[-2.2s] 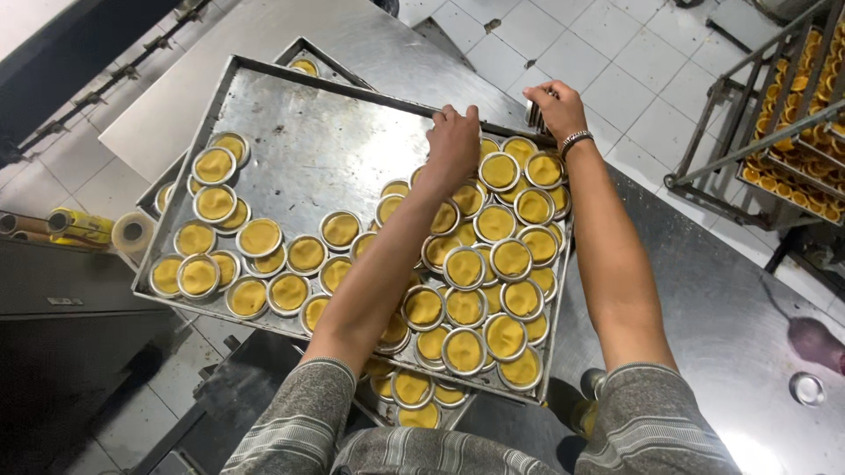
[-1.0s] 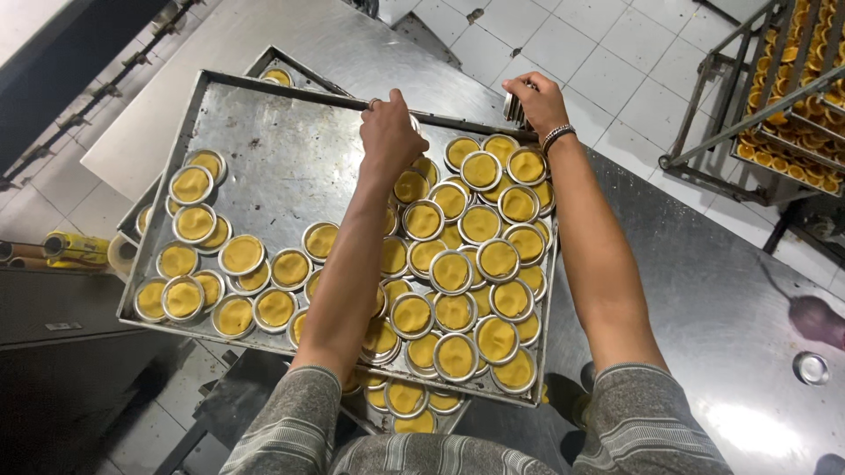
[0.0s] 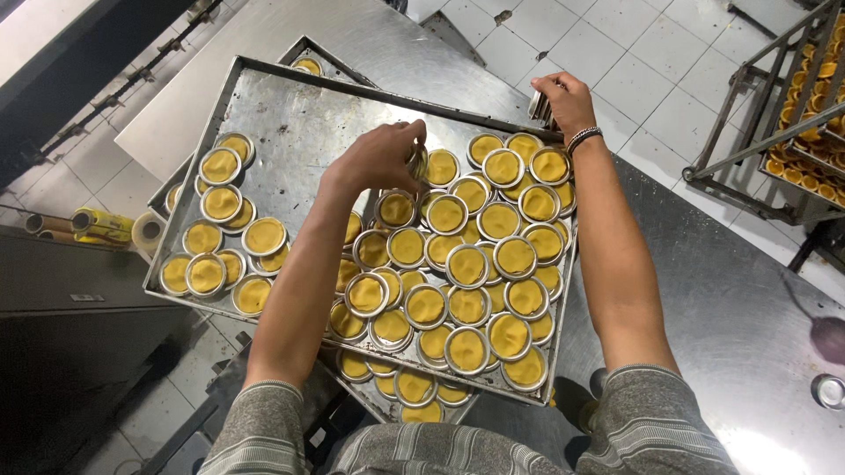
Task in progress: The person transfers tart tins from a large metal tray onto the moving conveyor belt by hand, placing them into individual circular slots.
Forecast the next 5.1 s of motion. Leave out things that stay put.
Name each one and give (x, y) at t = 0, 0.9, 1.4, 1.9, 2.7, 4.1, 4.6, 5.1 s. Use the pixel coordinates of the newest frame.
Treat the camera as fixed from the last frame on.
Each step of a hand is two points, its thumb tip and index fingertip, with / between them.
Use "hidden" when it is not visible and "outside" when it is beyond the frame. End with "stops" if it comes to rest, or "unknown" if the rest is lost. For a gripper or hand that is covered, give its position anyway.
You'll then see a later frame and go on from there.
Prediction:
stack of dough-filled tart tins: (541, 106) (541, 109) hidden hidden outside outside outside outside
stack of dough-filled tart tins: (417, 161) (417, 149) (57, 312) outside outside outside outside outside
left hand: (420, 201)/(418, 157) (419, 181)/(422, 139) (27, 323)/(43, 288) outside outside outside outside outside
right hand: (532, 82)/(534, 90) (532, 79)/(536, 85) (371, 85)/(384, 100) unknown

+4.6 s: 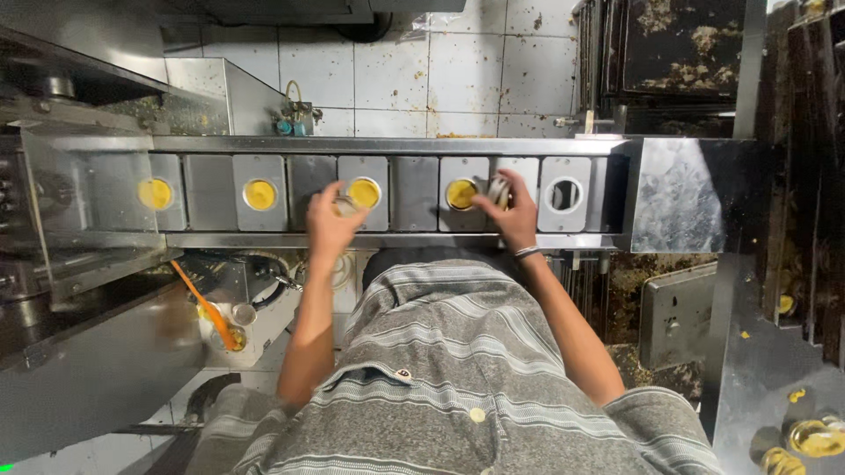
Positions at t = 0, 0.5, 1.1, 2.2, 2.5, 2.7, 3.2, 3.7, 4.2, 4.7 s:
stack of dough-filled tart tins: (500, 191) (519, 193) (581, 191) (560, 205) (552, 209) (539, 195) hidden hidden hidden hidden
stack of dough-filled tart tins: (347, 206) (350, 202) (355, 198) (379, 197) (428, 205) (434, 204) (437, 197) (447, 210) (438, 204) (460, 202)
single dough-filled tart tin: hidden hidden hidden hidden hidden hidden hidden (543, 196) (520, 194) (398, 194)
left hand: (367, 219)/(349, 194) (336, 183)/(364, 190) (342, 176)/(365, 185) (371, 176)/(401, 186) (431, 187)/(449, 196) (435, 189)/(454, 196) (463, 227)/(451, 185) (463, 236)/(457, 202) (461, 224)/(452, 202) (478, 242)/(472, 194)
right hand: (477, 205)/(497, 176) (493, 204)/(522, 174) (549, 189)/(591, 177) (572, 190)/(566, 192) (524, 202)/(552, 191) (508, 195)/(546, 172) (473, 211)/(479, 191) (538, 205)/(544, 197) (502, 213)/(530, 189) (472, 206)/(470, 195)

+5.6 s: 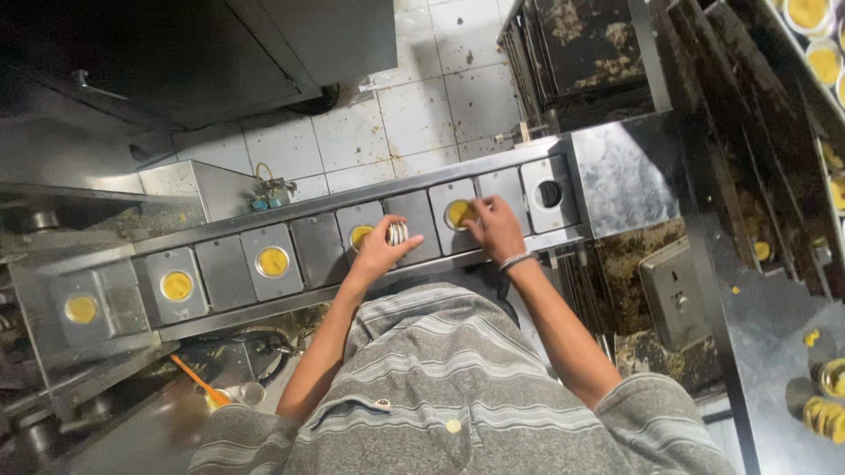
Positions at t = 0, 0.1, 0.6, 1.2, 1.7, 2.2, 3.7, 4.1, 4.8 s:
stack of dough-filled tart tins: (397, 234) (396, 235) (403, 238) (399, 236) (405, 237) (400, 238) (397, 233) (395, 232) (431, 221)
single dough-filled tart tin: (459, 214) (444, 219) (376, 232) stops
single dough-filled tart tin: hidden hidden hidden (458, 210) (388, 231) stops
single dough-filled tart tin: hidden hidden hidden hidden hidden (471, 213) (344, 249) stops
single dough-filled tart tin: hidden hidden hidden hidden hidden hidden (444, 219) (359, 248) (359, 248)
left hand: (423, 249)/(406, 230) (424, 249)/(406, 232) (431, 265)/(413, 227) (423, 257)/(408, 230) (433, 265)/(412, 228) (429, 259)/(413, 232) (431, 257)/(410, 219) (422, 253)/(404, 218) (445, 243)/(448, 202)
right hand: (464, 226)/(471, 202) (453, 237)/(461, 206) (414, 244)/(412, 235) (470, 221)/(467, 202) (418, 247)/(416, 235) (482, 216)/(480, 201) (451, 223)/(445, 212) (423, 248)/(430, 209) (456, 233)/(453, 228)

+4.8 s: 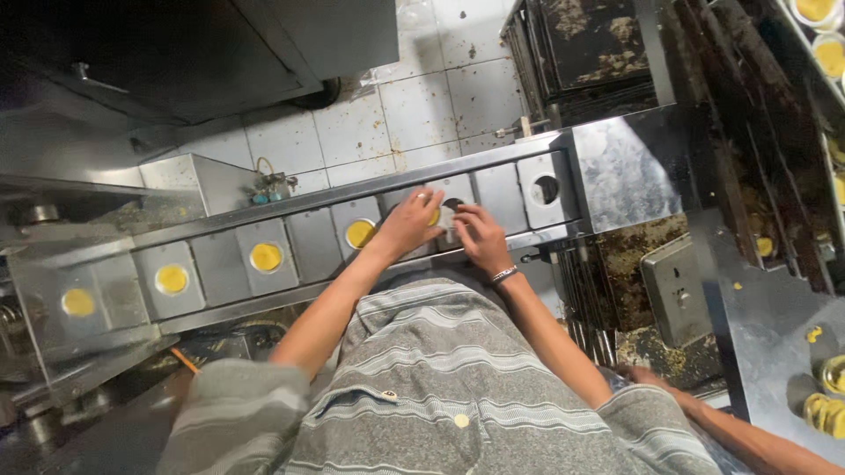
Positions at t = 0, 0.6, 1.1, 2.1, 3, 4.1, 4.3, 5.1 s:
left hand: (444, 236)/(447, 195) (436, 229)/(433, 197) (464, 217)/(457, 181) outside outside outside outside outside
right hand: (455, 227)/(452, 221) (521, 240)/(518, 238) (811, 247)/(804, 231) outside outside outside outside outside

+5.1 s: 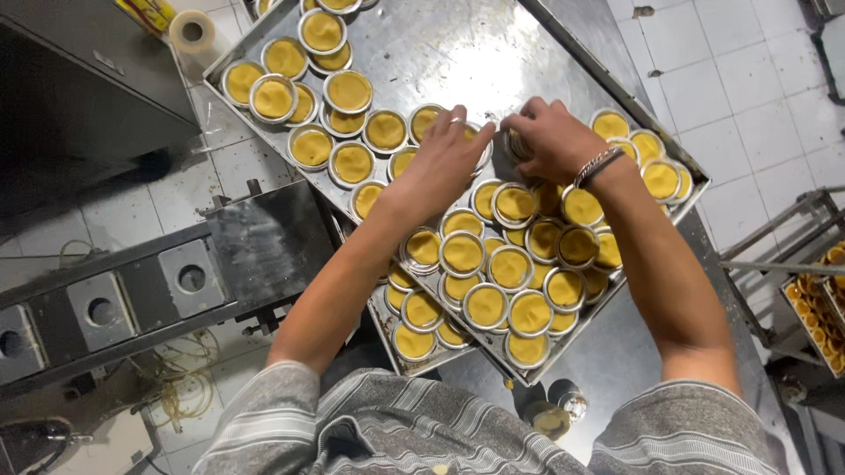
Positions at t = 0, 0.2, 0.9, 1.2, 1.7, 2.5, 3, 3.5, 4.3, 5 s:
stack of dough-filled tart tins: (519, 142) (537, 155) (558, 166) (557, 164) (550, 160) (566, 253) (581, 244) hidden hidden hidden
stack of dough-filled tart tins: (475, 145) (469, 142) (449, 132) (465, 144) (471, 234) (363, 256) (160, 326) outside outside outside
left hand: (465, 180)/(486, 140) (474, 170)/(487, 152) (434, 148)/(450, 117) (455, 174)/(471, 137) (458, 274)/(490, 248) (355, 310)/(397, 242) (110, 343)/(181, 294) (5, 355)/outside outside outside
right hand: (526, 177)/(512, 134) (533, 193)/(522, 145) (545, 209)/(540, 154) (558, 202)/(561, 155) (550, 201)/(551, 150) (551, 280)/(571, 239) (564, 276)/(574, 241) unknown

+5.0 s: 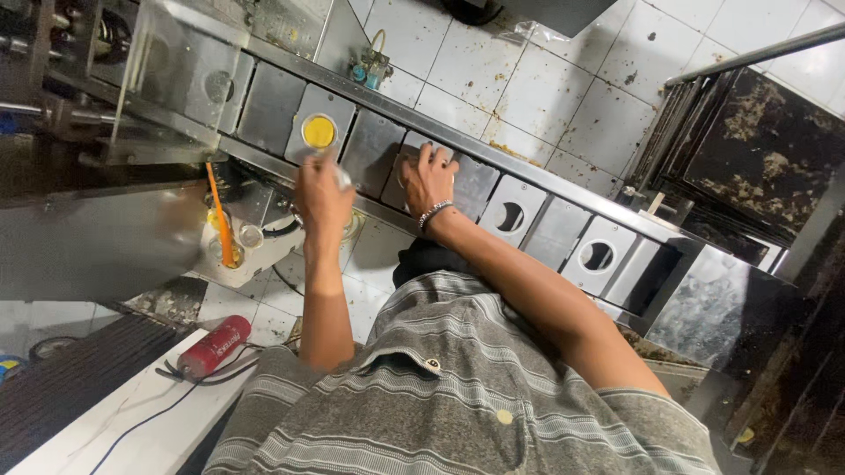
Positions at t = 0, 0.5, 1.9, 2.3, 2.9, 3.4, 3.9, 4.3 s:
stack of dough-filled tart tins: hidden (465, 183) (570, 274) (583, 298) (557, 241) (570, 248) (575, 251) (576, 244)
stack of dough-filled tart tins: (338, 178) (375, 179) (454, 177) (522, 227) (449, 183) (426, 185) (434, 183) (428, 187)
left hand: (349, 195)/(336, 160) (395, 194)/(375, 167) (460, 194)/(467, 168) (508, 245)/(542, 222) (470, 200)/(456, 174) (427, 169)/(432, 171) (439, 168)/(440, 170) (434, 172)/(434, 172)
right hand: (411, 174)/(409, 172) (440, 202)/(467, 168) (598, 270)/(576, 252) (595, 299)/(595, 277) (539, 260)/(572, 231) (539, 252)/(581, 239) (550, 259)/(592, 248) (544, 244)/(587, 233)

